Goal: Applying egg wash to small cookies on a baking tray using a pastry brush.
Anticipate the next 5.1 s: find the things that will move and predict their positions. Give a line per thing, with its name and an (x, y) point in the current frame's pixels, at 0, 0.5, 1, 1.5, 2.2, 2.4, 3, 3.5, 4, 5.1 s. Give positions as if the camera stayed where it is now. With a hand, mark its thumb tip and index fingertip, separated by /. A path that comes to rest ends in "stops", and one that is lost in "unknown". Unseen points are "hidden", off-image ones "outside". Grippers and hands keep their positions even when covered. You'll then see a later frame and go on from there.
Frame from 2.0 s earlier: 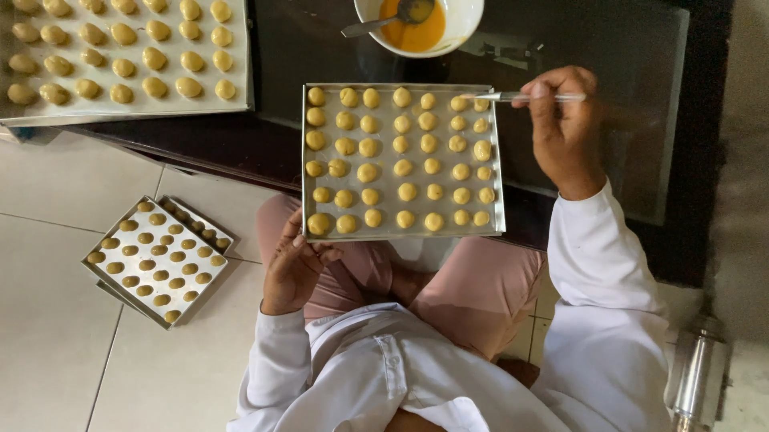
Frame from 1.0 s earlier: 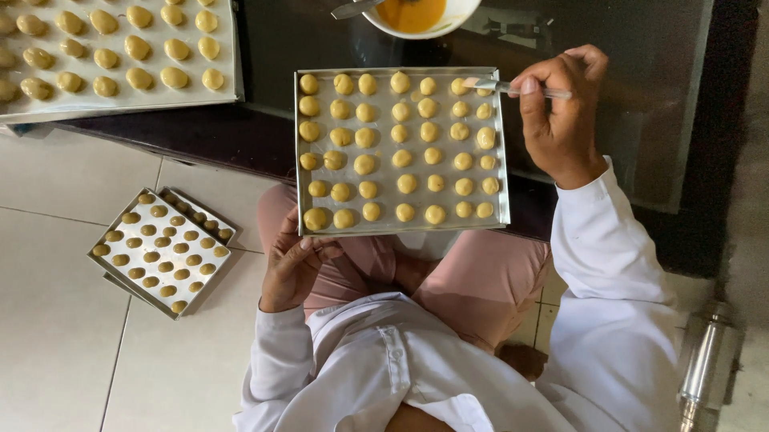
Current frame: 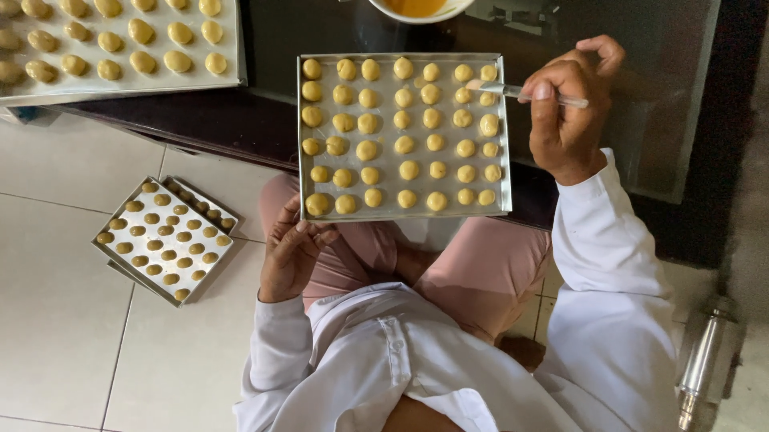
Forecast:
small pastry brush with clear handle: (527, 94) (511, 103) (514, 125) (519, 129) (523, 169) (525, 167) (514, 171) (519, 195) (522, 204) (519, 214)
right hand: (537, 85)/(525, 98) (519, 92)/(510, 107) (522, 115)/(514, 129) (530, 119)/(522, 131) (534, 168)/(521, 170) (536, 161)/(521, 167) (529, 172)/(515, 173) (538, 193)/(526, 195) (538, 208)/(525, 205) (537, 218)/(524, 217)

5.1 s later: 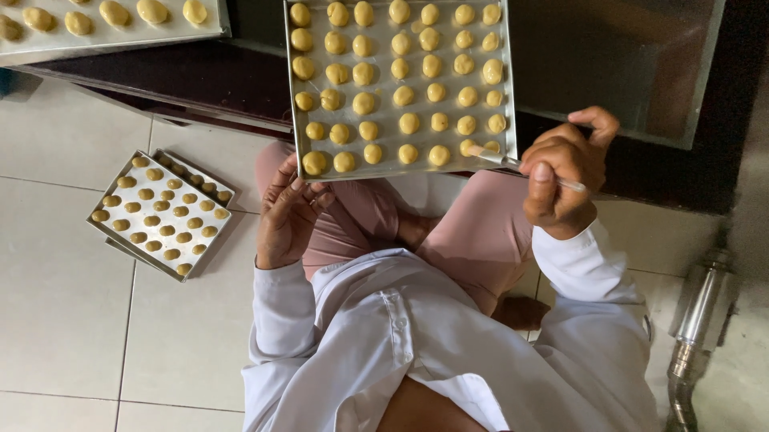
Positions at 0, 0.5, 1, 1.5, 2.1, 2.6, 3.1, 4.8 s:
small pastry brush with clear handle: (526, 168) (561, 54) hidden hidden (529, 192) (539, 188) (536, 190) hidden
metal baking tray with seven columns of cookies: (401, 86) (403, 89) (409, 87) (401, 93) (383, 99) stops
left hand: (298, 184)/(300, 158) (301, 183)/(305, 153) (308, 185)/(313, 153) (301, 190)/(303, 161) (288, 204)/(289, 172) stops
right hand: (546, 170)/(532, 171) (586, 46)/(564, 51) unknown

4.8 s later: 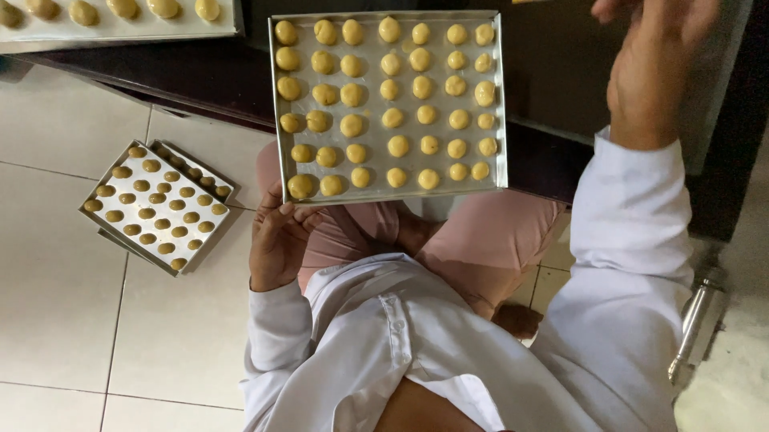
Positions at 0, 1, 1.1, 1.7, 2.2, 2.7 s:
small pastry brush with clear handle: hidden (553, 175) (545, 172) (559, 175) (572, 167) (549, 154)

